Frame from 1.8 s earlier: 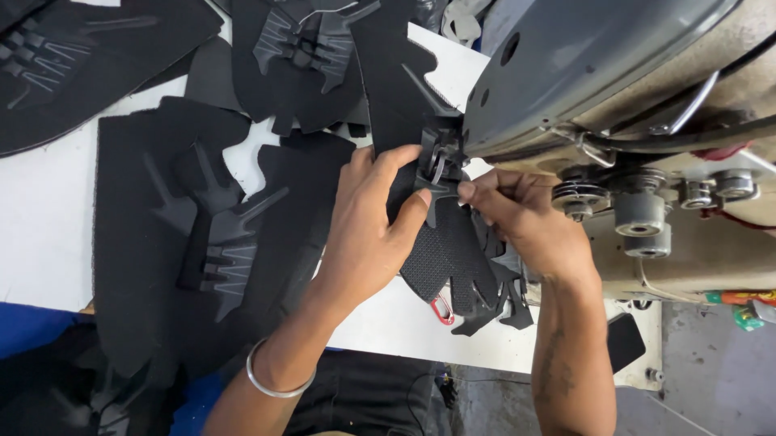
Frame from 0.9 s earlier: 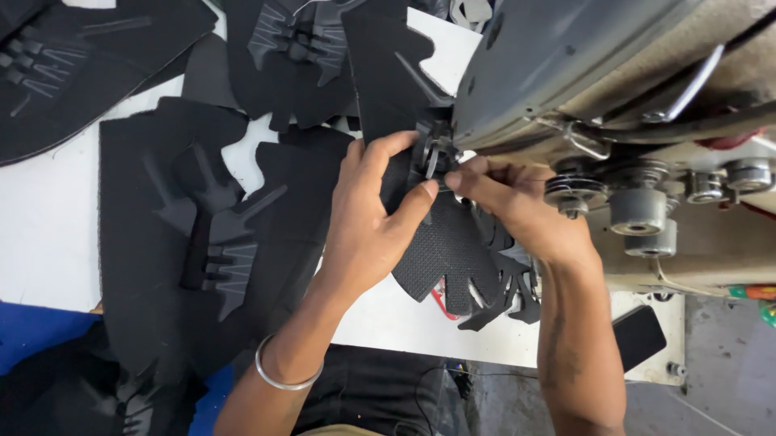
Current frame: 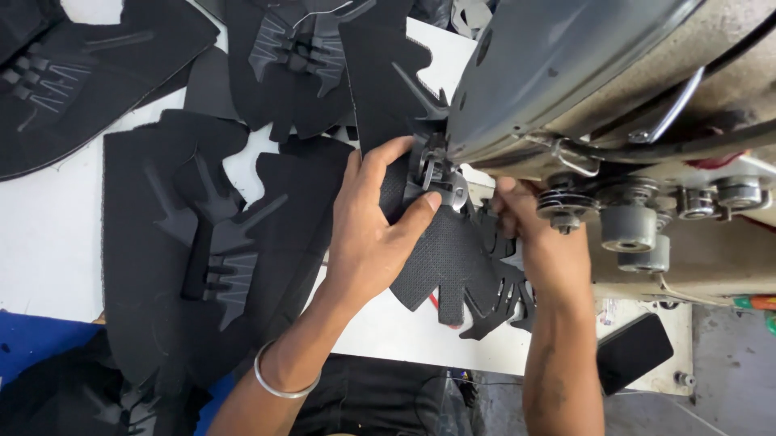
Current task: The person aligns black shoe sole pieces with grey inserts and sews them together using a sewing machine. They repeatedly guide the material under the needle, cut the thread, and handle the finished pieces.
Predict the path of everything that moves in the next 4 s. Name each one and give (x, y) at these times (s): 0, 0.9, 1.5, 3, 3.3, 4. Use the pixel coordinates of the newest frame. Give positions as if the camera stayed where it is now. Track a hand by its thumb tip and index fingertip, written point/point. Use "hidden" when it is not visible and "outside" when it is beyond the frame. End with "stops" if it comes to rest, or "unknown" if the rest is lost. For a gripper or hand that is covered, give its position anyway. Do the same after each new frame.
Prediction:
black shoe upper with grey inserts: (418, 170) (407, 177) (406, 171) (427, 158) (437, 160) (384, 172)
left hand: (434, 197)/(409, 140) (404, 183)/(412, 127) (410, 157)/(446, 144) (418, 178)/(413, 113) (423, 181)/(436, 131) (433, 225)/(404, 183)
right hand: (501, 182)/(495, 185) (431, 209)/(436, 170) (415, 189)/(470, 161) unknown

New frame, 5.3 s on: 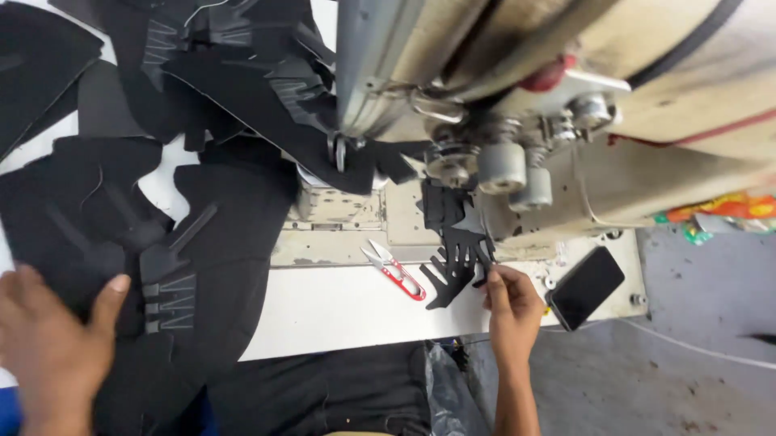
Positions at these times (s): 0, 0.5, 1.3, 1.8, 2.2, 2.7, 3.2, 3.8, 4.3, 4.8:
black shoe upper with grey inserts: (145, 260) (145, 260) (145, 260) (145, 260) (145, 260) (145, 260) (145, 260) (164, 257) (68, 273) (225, 285)
grey pronged insert: hidden hidden hidden hidden hidden hidden hidden (476, 224) (510, 240) (435, 253)
bunch of dark grey inserts: (451, 216) (447, 213) (455, 206) (424, 210) (424, 218) (415, 205) stops
right hand: (494, 272)/(491, 266) (453, 198)/(469, 193) (480, 200)/(491, 190) (472, 228)/(474, 216) (443, 249)/(426, 220) (466, 235)/(460, 223) (464, 236)/(471, 233) (484, 234)/(486, 231) (537, 250)/(528, 257) unknown

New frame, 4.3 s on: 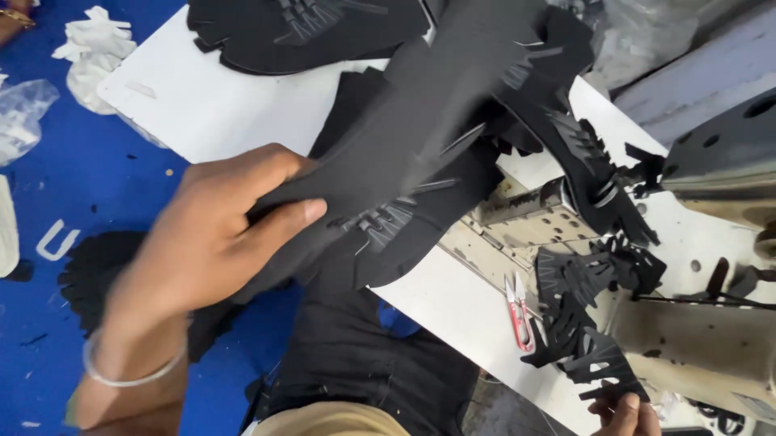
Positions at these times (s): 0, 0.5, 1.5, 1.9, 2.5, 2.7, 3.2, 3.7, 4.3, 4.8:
black shoe upper with grey inserts: (382, 170) (387, 239) (362, 238) (360, 234) (368, 236) (365, 234) (429, 304) (447, 321) (461, 324) (518, 314)
grey pronged insert: (604, 367) (537, 330) (357, 231) (353, 229) (354, 231) (352, 234) (422, 330) (442, 349) (451, 346) (499, 332)
left hand: (318, 214)/(312, 174) (344, 223)/(342, 190) (331, 219)/(329, 200) (327, 219)/(329, 201) (327, 220)/(325, 203) (326, 227)/(328, 211) (398, 315)/(389, 292) (429, 329)/(436, 305) (469, 327)/(486, 264) (524, 315)/(535, 306)

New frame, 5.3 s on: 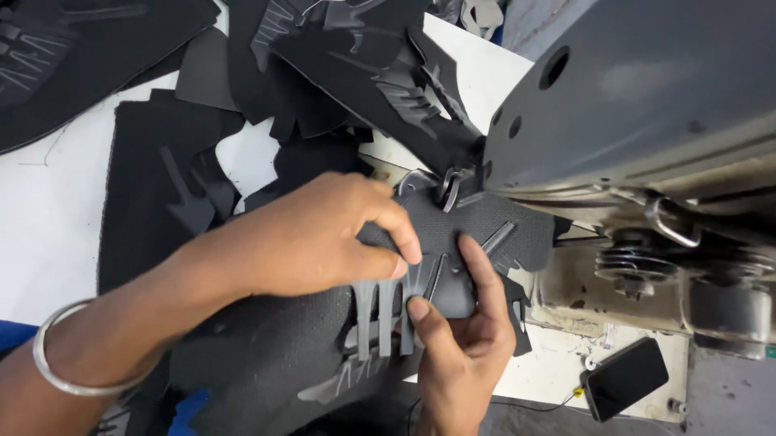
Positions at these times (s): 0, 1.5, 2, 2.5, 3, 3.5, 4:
black shoe upper with grey inserts: (388, 285) (363, 214) (370, 227) (369, 225) (375, 221) (386, 225) (382, 229)
grey pronged insert: (388, 303) (404, 218) (393, 221) (391, 219) (394, 214) (410, 227) (405, 219)
left hand: (398, 275)/(412, 256) (421, 280)/(428, 253) (420, 272)/(428, 246) (427, 269)/(424, 255) (410, 279)/(425, 247) (432, 221)/(426, 191) (420, 201)/(423, 178)
right hand: (412, 302)/(461, 244) (432, 268)/(427, 255) (445, 253)/(455, 219) (444, 250)/(458, 216) (434, 248)/(455, 215) (441, 237)/(472, 207) (442, 226)/(481, 199)

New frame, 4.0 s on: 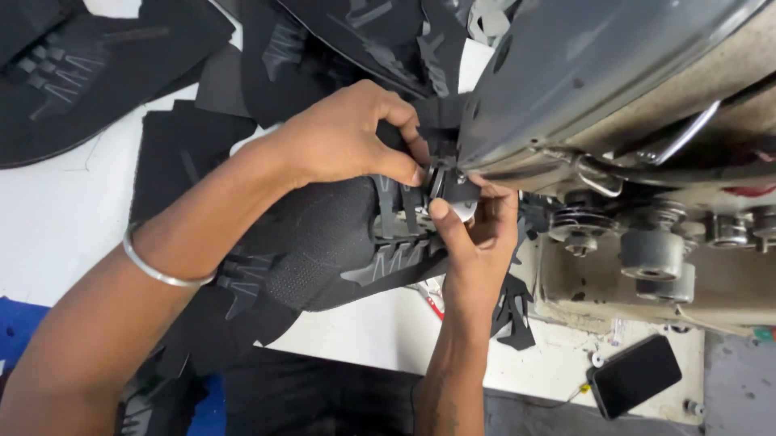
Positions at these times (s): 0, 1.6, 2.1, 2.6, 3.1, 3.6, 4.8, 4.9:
black shoe upper with grey inserts: (376, 42) (376, 42) (376, 42) (376, 42) (282, 73) (245, 82) (266, 88) (266, 88)
black shoe upper with grey inserts: (382, 212) (424, 208) (422, 200) (400, 204) (400, 204) (400, 204) (442, 232) (437, 232)
grey pronged insert: (400, 200) (445, 229) (445, 233) (427, 217) (427, 217) (427, 217) (467, 208) (452, 206)
red thread snips: (430, 298) (430, 298) (430, 298) (430, 298) (416, 308) (302, 212) (432, 337) (432, 337)
left hand: (413, 181)/(417, 162) (425, 201)/(428, 186) (429, 204)/(431, 186) (329, 248)/(302, 179) (344, 178)/(318, 154) (304, 166)/(296, 147) (446, 218)/(435, 191) (441, 212)/(430, 191)

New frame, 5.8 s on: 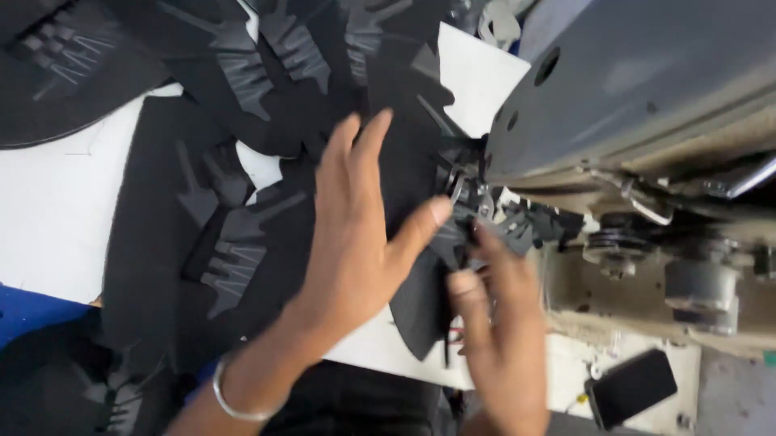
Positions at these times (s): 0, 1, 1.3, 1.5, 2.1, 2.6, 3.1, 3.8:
black shoe upper with grey inserts: (424, 206) (408, 220) (415, 216) (415, 212) (408, 213) (412, 210) (414, 214) (399, 219)
grey pronged insert: (453, 220) (427, 241) (433, 239) (434, 233) (424, 234) (430, 233) (441, 243) (420, 227)
left hand: (433, 192)/(410, 118) (413, 238)/(403, 182) (414, 232)/(406, 179) (415, 230)/(407, 177) (426, 228)/(401, 165) (429, 221)/(405, 168) (428, 227)/(411, 169) (404, 198)/(413, 144)
right hand: (458, 264)/(492, 220) (470, 217)/(471, 229) (465, 212)/(462, 226) (457, 214)/(460, 234) (461, 217)/(457, 233) (463, 219)/(461, 231) (458, 220)/(477, 194) (435, 233)/(442, 184)

